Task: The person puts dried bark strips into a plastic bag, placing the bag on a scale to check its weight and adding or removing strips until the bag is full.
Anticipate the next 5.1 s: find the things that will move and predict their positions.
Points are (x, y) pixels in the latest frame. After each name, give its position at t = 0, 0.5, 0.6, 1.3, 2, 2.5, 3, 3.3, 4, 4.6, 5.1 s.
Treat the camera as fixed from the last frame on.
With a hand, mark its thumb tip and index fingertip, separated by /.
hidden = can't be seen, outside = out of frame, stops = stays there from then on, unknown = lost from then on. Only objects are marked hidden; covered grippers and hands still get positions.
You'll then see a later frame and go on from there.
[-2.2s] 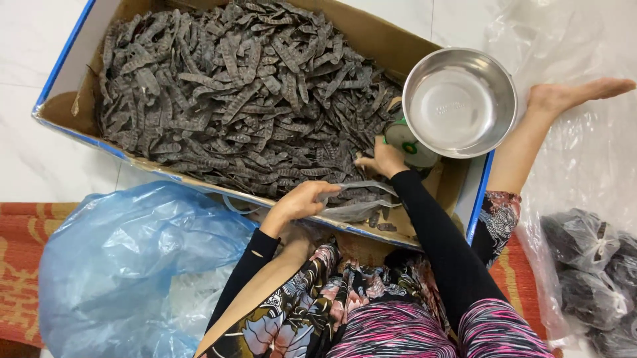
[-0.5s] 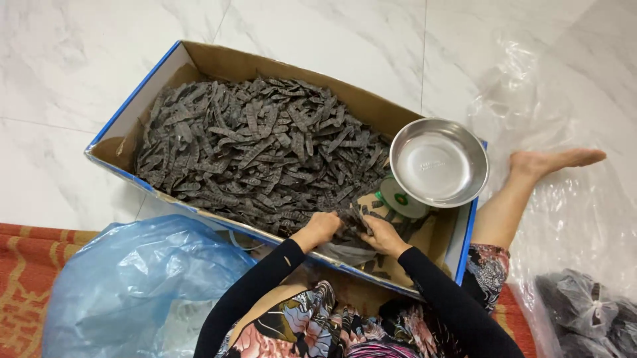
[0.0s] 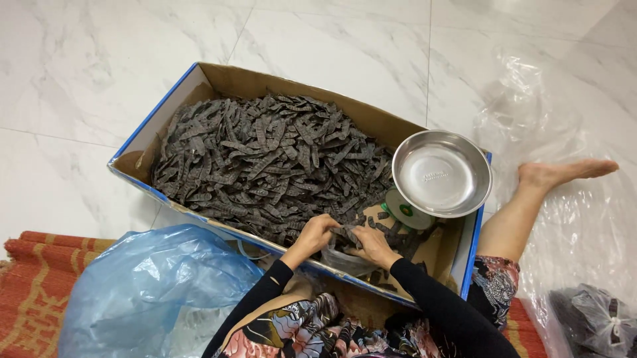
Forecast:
small clear plastic bag: (345, 251) (341, 243) (340, 244) (344, 247) (325, 214) (340, 208) (366, 259) (365, 258) (365, 263) (367, 267) (365, 262)
left hand: (329, 232)/(337, 226) (319, 214)/(327, 212) (321, 215)/(327, 215) (334, 243)/(344, 217) (266, 197)/(276, 190) (281, 185)/(294, 176) (331, 241)/(345, 235) (328, 244)/(342, 236) (328, 249)/(343, 242) stops
right hand: (351, 251)/(350, 234) (366, 261)/(355, 247) (361, 266)/(354, 250) (360, 255)/(353, 223) (352, 218)/(360, 202) (376, 213)/(379, 208) (389, 267)/(388, 258) (347, 208)/(347, 203) (356, 205)/(362, 200) (359, 211)/(355, 203) (369, 212)/(366, 208)

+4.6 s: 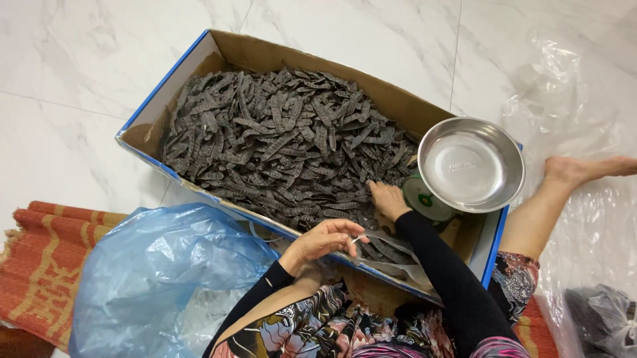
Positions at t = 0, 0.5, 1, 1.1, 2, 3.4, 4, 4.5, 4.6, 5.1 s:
small clear plastic bag: (384, 254) (383, 248) (377, 251) (378, 250) (376, 247) (372, 229) (390, 231) (364, 198) (359, 188) (362, 188)
handful of dried bark strips: hidden hidden hidden (365, 199) (371, 209) (383, 224) hidden hidden hidden hidden
left hand: (346, 236)/(361, 230) (342, 233)/(358, 226) (342, 233)/(358, 228) (342, 233)/(358, 227) (338, 225)/(357, 205) (338, 218)/(352, 195) (345, 229)/(363, 203) (320, 195)/(322, 164) stops
right hand: (375, 194)/(371, 185) (385, 195)/(382, 191) (354, 211)/(367, 196) (357, 222)/(368, 199) (372, 220)/(374, 210) (398, 237)/(396, 229) (374, 239)/(370, 214) (394, 209)/(398, 205) (388, 202)/(390, 195) (408, 241)/(415, 232)

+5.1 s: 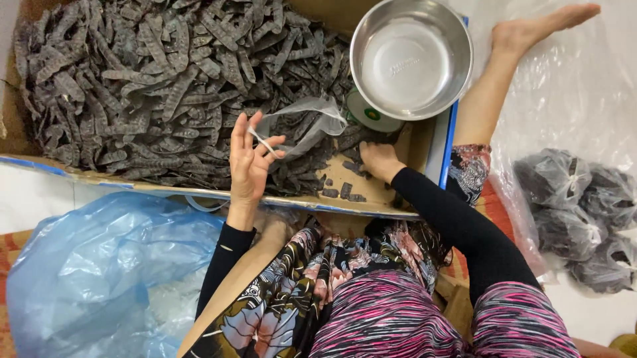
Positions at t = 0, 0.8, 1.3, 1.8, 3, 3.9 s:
left hand: (250, 150)/(243, 115) (249, 152)/(244, 118) (251, 154)/(246, 119) (252, 154)/(247, 118) (260, 150)/(253, 116) (265, 150)/(257, 114)
right hand: (363, 166)/(368, 154) (344, 156)/(337, 132) (366, 170)/(349, 149) (358, 173)/(358, 167) (316, 124)/(312, 127) (389, 149)/(391, 146)

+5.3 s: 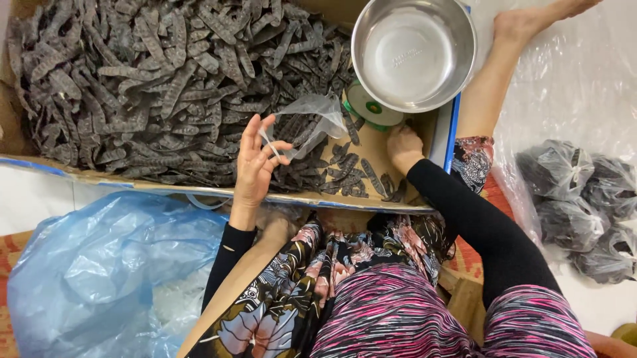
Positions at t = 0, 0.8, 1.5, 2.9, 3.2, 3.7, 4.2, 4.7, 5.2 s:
small clear plastic bag: (304, 125) (302, 131) (306, 139) (304, 137) (298, 132) (292, 137) (295, 134) stops
handful of dried bark strips: hidden (345, 175) (323, 175) (321, 157) (304, 119) (297, 132) hidden hidden hidden
left hand: (265, 151)/(257, 115) (264, 152)/(257, 119) (264, 157)/(258, 123) (269, 157)/(264, 122) (275, 163)/(273, 124) (261, 152)/(250, 118) (254, 151)/(239, 118) stops
right hand: (394, 144)/(396, 137) (379, 179)/(378, 176) (336, 203)/(322, 158) (324, 164)/(332, 159) (299, 129)/(300, 130) (302, 135)/(302, 123) (351, 149)/(355, 134) (365, 150)/(368, 147) (368, 152)/(373, 147)

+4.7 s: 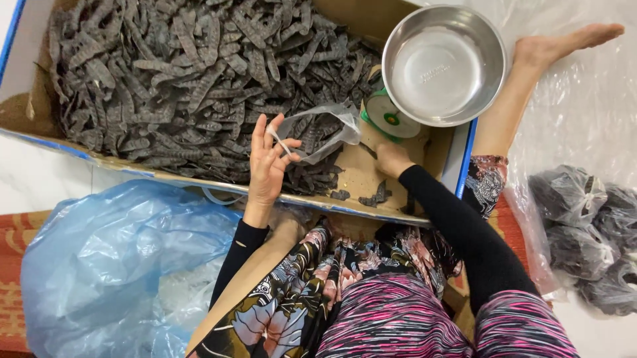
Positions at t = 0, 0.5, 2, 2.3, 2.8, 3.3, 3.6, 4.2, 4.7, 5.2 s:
handful of dried bark strips: (369, 151) (378, 152) (314, 178) (315, 177) (359, 172) (339, 139) (325, 141) hidden hidden hidden
left hand: (275, 149)/(264, 114) (276, 149)/(266, 114) (275, 150)/(267, 116) (275, 154)/(267, 120) (273, 151)/(265, 118) (280, 156)/(273, 122) (281, 158)/(274, 124) (280, 153)/(272, 118) stops
right hand: (380, 159)/(382, 156) (382, 161)/(387, 157) (321, 191)/(320, 172) (326, 183)/(327, 178) (376, 174)/(370, 170) (334, 155)/(327, 134) (337, 139)/(321, 130) (344, 147)/(343, 137) (334, 196)/(335, 156) (330, 197)/(331, 180)

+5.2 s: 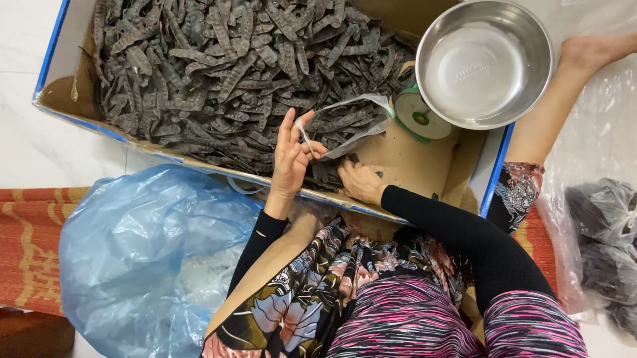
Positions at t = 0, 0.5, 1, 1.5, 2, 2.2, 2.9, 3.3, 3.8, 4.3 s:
right hand: (346, 190)/(349, 172) (359, 182)/(356, 174) (390, 151)/(386, 143) (340, 112)/(336, 105) (347, 134)/(348, 123) (374, 157)/(368, 148) (318, 177)/(335, 174) (348, 180)/(351, 173) (376, 136)/(374, 133) (370, 125)/(378, 93)

